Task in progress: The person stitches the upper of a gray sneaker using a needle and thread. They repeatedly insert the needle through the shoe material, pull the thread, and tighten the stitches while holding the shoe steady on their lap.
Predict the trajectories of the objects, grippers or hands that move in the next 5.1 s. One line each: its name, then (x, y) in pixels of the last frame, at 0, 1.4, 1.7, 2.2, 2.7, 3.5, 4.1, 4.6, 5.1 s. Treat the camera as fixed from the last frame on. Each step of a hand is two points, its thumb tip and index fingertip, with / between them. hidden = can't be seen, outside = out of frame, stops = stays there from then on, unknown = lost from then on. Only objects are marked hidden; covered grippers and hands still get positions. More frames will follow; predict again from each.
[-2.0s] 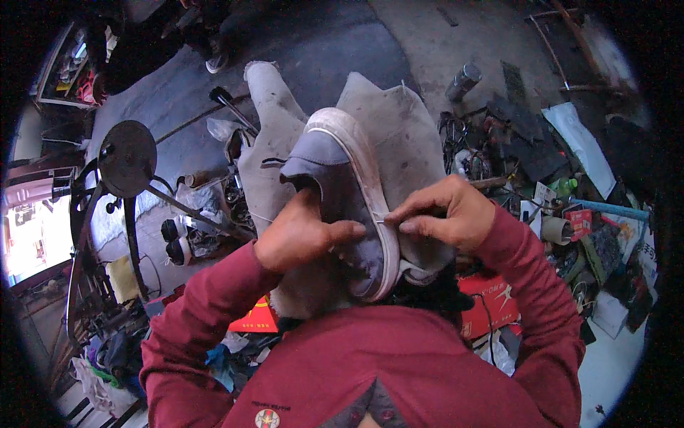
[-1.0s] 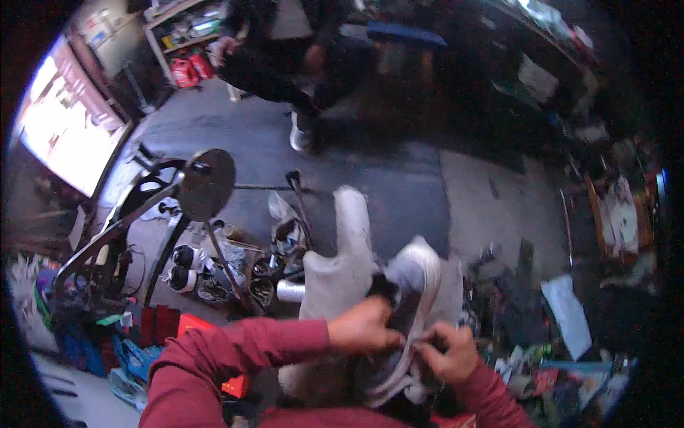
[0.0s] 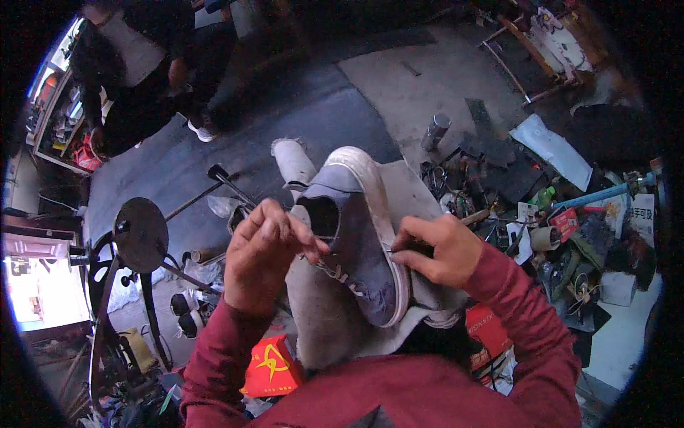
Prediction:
stitching awl needle: (400, 249) (407, 240) (437, 235) (461, 239) (410, 240) (385, 260) (516, 183) (429, 241) (411, 274)
white thread: (318, 262) (395, 244) (402, 241) (419, 246) (394, 227) (367, 255) (419, 215) (396, 239) (400, 253)
left hand: (268, 223)/(286, 237) (359, 254)/(352, 243) (354, 234)/(344, 217) (362, 236)/(349, 235) (277, 246)/(278, 238) (368, 264)/(377, 247) (364, 242)/(359, 237) (345, 236)/(348, 248) (227, 186)/(246, 208)
right hand: (397, 259)/(403, 245) (395, 260)/(420, 231) (433, 248)/(429, 224) (469, 234)/(457, 240) (385, 264)/(401, 237) (405, 275)/(391, 260) (525, 174)/(510, 177) (414, 246)/(416, 236) (387, 279)/(410, 272)

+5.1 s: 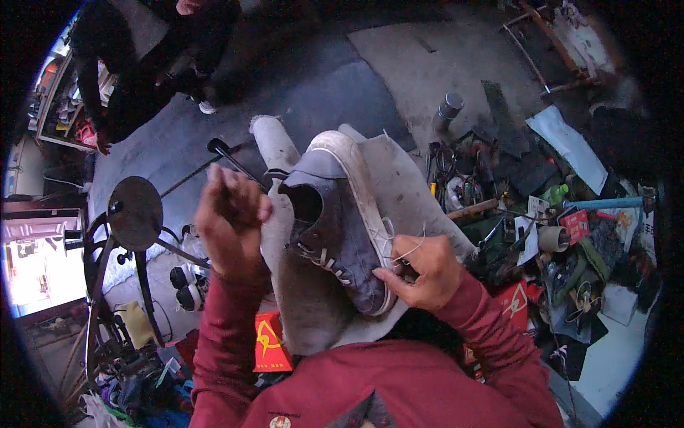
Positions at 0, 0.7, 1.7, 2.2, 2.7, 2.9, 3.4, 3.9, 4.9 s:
gray sneaker with white sole: (342, 223) (342, 222) (317, 231) (343, 278) (328, 279) (318, 280) (338, 266) (340, 267) (340, 260)
stitching awl needle: (404, 267) (412, 265) (471, 280) (491, 310) (395, 135) (434, 93) (397, 298) (394, 294) (392, 281)
white thread: (395, 242) (396, 239) (406, 250) stops
gray work cloth: (363, 241) (363, 241) (363, 241) (363, 241) (373, 255) (362, 232) (355, 239) stops
left hand: (209, 167)/(228, 190) (198, 170)/(206, 179) (322, 209)/(311, 219) (344, 265)/(324, 273) (339, 289)/(337, 275) (324, 285)/(320, 274) (345, 295)/(332, 292) (345, 294)/(337, 285) (324, 296)/(333, 287)
right hand: (378, 270)/(403, 265) (383, 272)/(403, 269) (468, 286)/(463, 277) (475, 324)/(483, 305) (373, 151)/(397, 127) (408, 97)/(422, 83) (412, 311)/(396, 288) (409, 310)/(389, 287) (402, 292)/(389, 282)

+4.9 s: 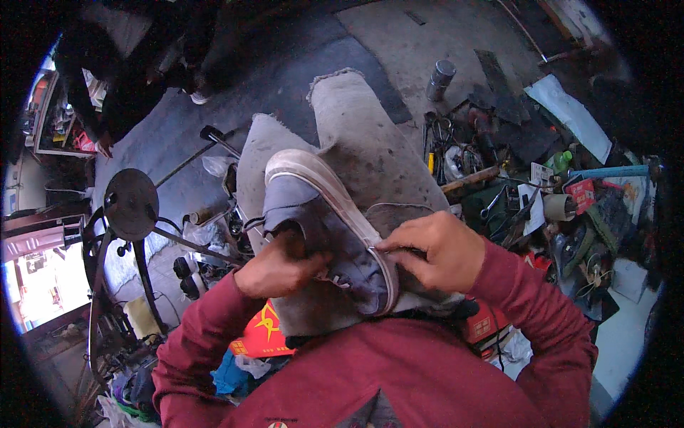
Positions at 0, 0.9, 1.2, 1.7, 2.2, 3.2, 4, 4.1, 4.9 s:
gray sneaker with white sole: (331, 230) (328, 216) (328, 216) (332, 206) (352, 197) (354, 191) (347, 210) (343, 210) (336, 209)
stitching awl needle: (385, 248) (385, 226) (384, 227) (385, 205) (401, 201) (403, 191) (398, 208) (399, 208) (388, 220)
white thread: (398, 204) (398, 204) (398, 204) (398, 204) (398, 204) (398, 204) (283, 221) (278, 217) (244, 213)
left hand: (318, 269)/(327, 260) (303, 254)/(317, 241) (307, 252)/(323, 244) (321, 229)/(326, 211) (380, 210)/(345, 179) (379, 210)/(358, 206) (288, 227)/(295, 215) (281, 222)/(287, 214) (346, 242)/(333, 243)
right hand: (396, 259)/(382, 250) (401, 234)/(381, 229) (396, 231)/(379, 226) (395, 207)/(379, 207) (405, 211)/(396, 204) (403, 201)/(405, 195) (398, 218)/(397, 206) (398, 218)/(398, 207) (389, 225)/(387, 213)

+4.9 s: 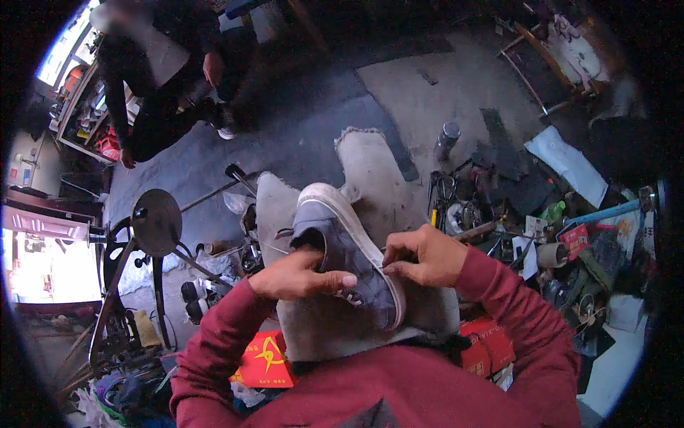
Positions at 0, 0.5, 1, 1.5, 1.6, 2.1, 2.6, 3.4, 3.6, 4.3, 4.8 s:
stitching awl needle: (390, 266) (397, 269) (395, 271) (425, 262) (440, 262) (437, 265) (408, 268) (410, 265) (410, 268) (400, 273) (511, 224)
white thread: (276, 248) (277, 252) (383, 265) (402, 265) (408, 265) (411, 266) (393, 263) (258, 328) (405, 257) (387, 257) (421, 255)
left hand: (355, 281)/(342, 283) (355, 283)/(336, 288) (351, 275)/(337, 289) (348, 265)/(346, 259) (344, 261)/(341, 246) (350, 258)/(346, 255) (263, 264)/(266, 259) (114, 356)/(108, 346) (139, 345)/(179, 352) (361, 281)/(364, 275) (362, 269)/(360, 265)
right hand: (391, 271)/(390, 261) (395, 276)/(398, 267) (385, 287)/(396, 264) (410, 279)/(431, 262) (425, 276)/(426, 254) (439, 266)/(436, 269) (381, 285)/(400, 268) (392, 276)/(401, 267) (394, 276)/(401, 269) (403, 282)/(394, 269) (517, 213)/(503, 204)

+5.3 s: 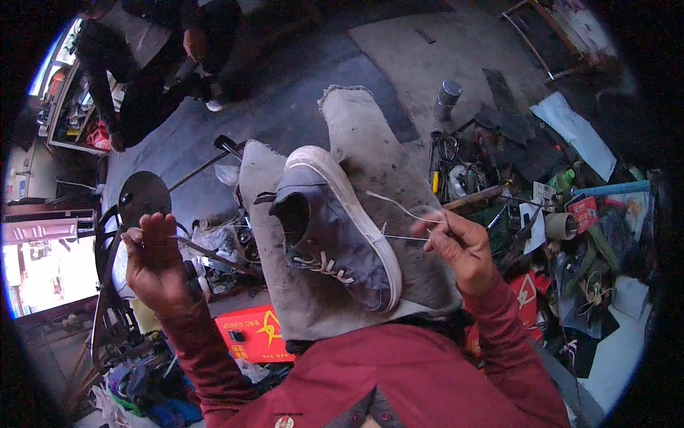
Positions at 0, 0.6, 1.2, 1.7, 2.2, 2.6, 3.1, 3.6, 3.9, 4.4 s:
gray sneaker with white sole: (337, 231) (335, 231) (330, 232) (331, 235) (332, 234) (338, 232) (341, 237) (351, 241) (363, 238) (365, 219)
stitching awl needle: (441, 228) (397, 274) (469, 205) (414, 269) (399, 267) (395, 259) (398, 252) (401, 252) (406, 248) (404, 242)
white thread: (404, 235) (236, 222) (409, 223) (414, 227) stops
left hand: (125, 232)/(139, 232) (111, 183)/(120, 184) (172, 206)/(158, 195) (334, 257)/(312, 259) (322, 258)/(346, 244) (329, 264)/(347, 255) (329, 278)/(338, 265) (378, 263)/(354, 235) (384, 255)/(370, 232) (387, 249)/(366, 251)
right hand: (428, 238)/(427, 247) (375, 277)/(398, 274) (470, 201)/(469, 203) (422, 279)/(407, 253) (413, 284)/(394, 258) (414, 282)/(395, 258) (412, 261)/(394, 253) (406, 262)/(397, 254) (409, 259)/(403, 250) (399, 248)/(403, 238)

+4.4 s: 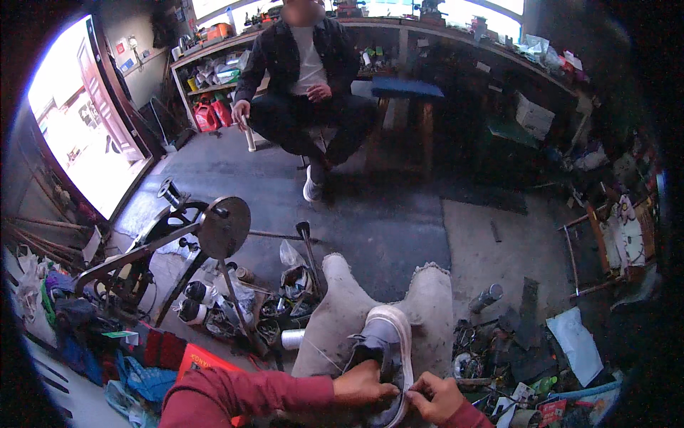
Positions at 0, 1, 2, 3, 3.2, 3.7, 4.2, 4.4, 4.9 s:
stitching awl needle: (411, 392) (407, 395) (405, 395) (408, 396) (416, 397) (410, 400) (416, 400) (416, 398) (423, 405)
white thread: (323, 353) (336, 353) (435, 380) (408, 391) (412, 392) (434, 381) (428, 387) (423, 389) (414, 396)
left hand: (397, 391)/(376, 385) (330, 362)/(333, 353) (373, 388)/(348, 382) (382, 382)/(356, 390) (379, 380)/(355, 388) (380, 369)/(368, 356) (353, 378)/(343, 359) (331, 349)/(314, 340) (335, 332)/(328, 345)
right hand: (406, 394)/(412, 389) (405, 401)/(407, 395) (405, 398)/(411, 391) (394, 403)/(418, 390) (404, 407)/(431, 397) (433, 406)/(416, 394) (389, 403)/(411, 396) (389, 402)/(412, 394) (401, 415)/(423, 396)

